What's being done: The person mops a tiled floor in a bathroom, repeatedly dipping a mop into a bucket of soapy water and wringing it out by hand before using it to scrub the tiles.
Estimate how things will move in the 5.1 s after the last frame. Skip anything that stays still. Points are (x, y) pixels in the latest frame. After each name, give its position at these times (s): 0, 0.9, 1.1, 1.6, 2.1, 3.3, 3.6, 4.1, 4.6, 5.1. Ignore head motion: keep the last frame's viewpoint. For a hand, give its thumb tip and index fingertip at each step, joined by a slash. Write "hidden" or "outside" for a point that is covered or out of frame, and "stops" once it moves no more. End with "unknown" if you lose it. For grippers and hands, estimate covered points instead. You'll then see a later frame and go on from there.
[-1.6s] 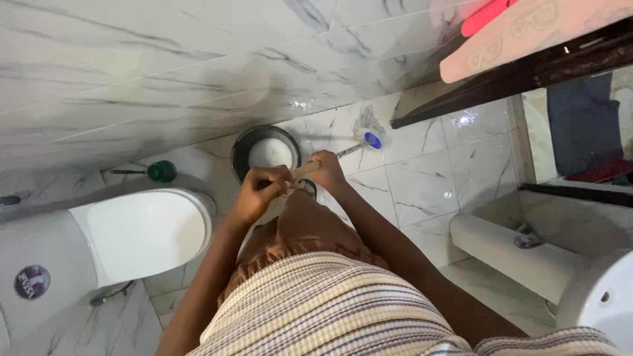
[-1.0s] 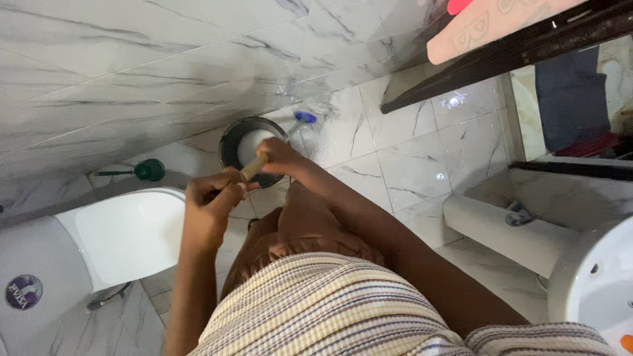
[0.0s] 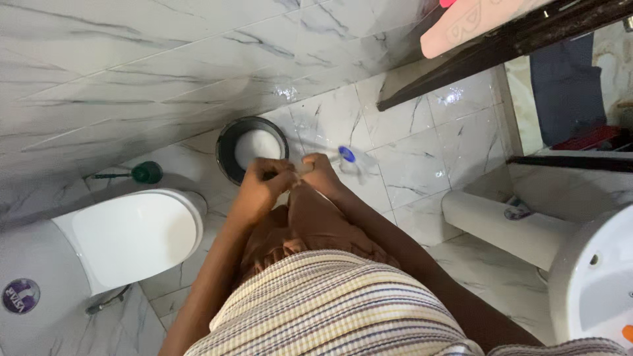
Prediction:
string mop with blue head and wooden handle: (326, 163) (268, 153) (277, 164) (329, 180) (312, 176) (311, 208) (301, 220) (281, 207) (306, 210) (358, 230)
left hand: (292, 175)/(294, 180) (227, 187)/(239, 200) (217, 178)/(218, 201) (264, 187)/(260, 197) (294, 200)/(289, 198) (267, 229)/(268, 225) (279, 251)/(276, 243) (264, 272)/(266, 273) (252, 202)/(237, 218) (305, 231)/(306, 236)
right hand: (296, 172)/(305, 175) (256, 171)/(265, 168) (261, 179)/(266, 181) (301, 192)/(305, 187) (293, 180)/(304, 183) (291, 213)/(297, 213) (280, 222)/(290, 222) (266, 211)/(271, 208) (276, 201)/(280, 202) (327, 226)/(332, 229)

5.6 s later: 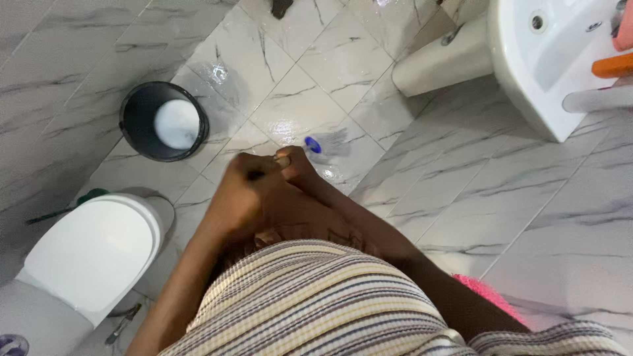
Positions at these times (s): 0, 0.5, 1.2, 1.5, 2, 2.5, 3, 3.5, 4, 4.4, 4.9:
string mop with blue head and wooden handle: (295, 154) (339, 122) (316, 160) (303, 165) (344, 163) (366, 119) (305, 153) (270, 168) (323, 122) (314, 130) (301, 127)
left hand: (285, 174)/(280, 187) (321, 185)/(316, 179) (248, 172)/(250, 171) (238, 154)/(235, 168) (290, 167)/(293, 174) (357, 154)/(348, 153) (246, 169)/(249, 165) (238, 183)/(245, 175) (84, 290)/(104, 250) (76, 312)/(79, 292) (76, 331)/(79, 319)
right hand: (279, 165)/(287, 167) (320, 130)/(328, 137) (285, 175)/(294, 172) (273, 178)/(278, 174) (318, 172)/(321, 170) (343, 128)/(353, 131) (280, 168)/(280, 167) (265, 177)/(259, 172) (323, 113)/(330, 121) (311, 123)/(315, 132) (296, 122)/(301, 131)

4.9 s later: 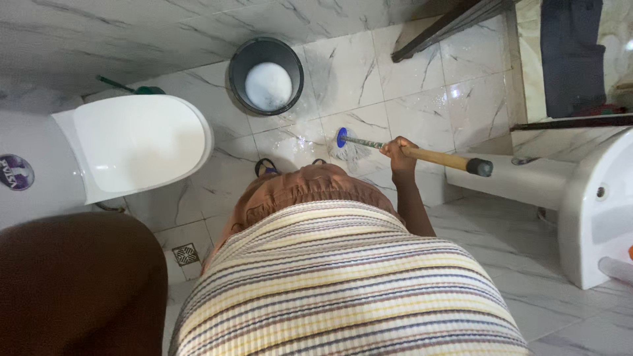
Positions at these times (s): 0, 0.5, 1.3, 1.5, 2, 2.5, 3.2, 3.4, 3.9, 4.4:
string mop with blue head and wooden handle: (392, 148) (380, 144) (388, 129) (361, 128) (338, 127) (326, 139) (320, 140) (334, 144) (338, 134) (337, 88)
left hand: (151, 168)/(153, 160) (122, 177)/(122, 175) (61, 182)/(64, 185) (190, 141)/(180, 136) (367, 135)/(356, 88) (307, 141)/(305, 138) (270, 155)/(266, 150) (300, 164)/(290, 165) (291, 152)/(279, 155) (283, 124)/(276, 125)
right hand: (391, 142)/(389, 151) (376, 139)/(377, 148) (405, 107)/(410, 119) (356, 107)/(365, 118) (311, 123)/(328, 132) (295, 146)/(298, 142) (281, 162)/(285, 159) (302, 163)/(305, 160) (310, 152)/(311, 149) (312, 108)/(315, 112)

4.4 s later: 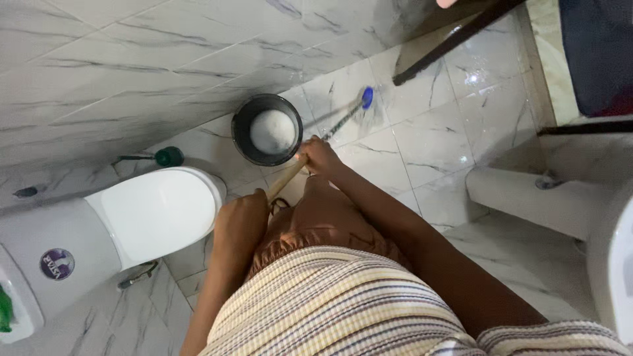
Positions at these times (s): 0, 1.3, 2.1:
string mop with blue head and wooden handle: (318, 144) (326, 148) (295, 177)
left hand: (263, 206)/(256, 208) (272, 200)/(268, 203) (242, 188)/(234, 181)
right hand: (302, 158)/(306, 162) (294, 178)/(303, 175) (273, 192)/(276, 186)

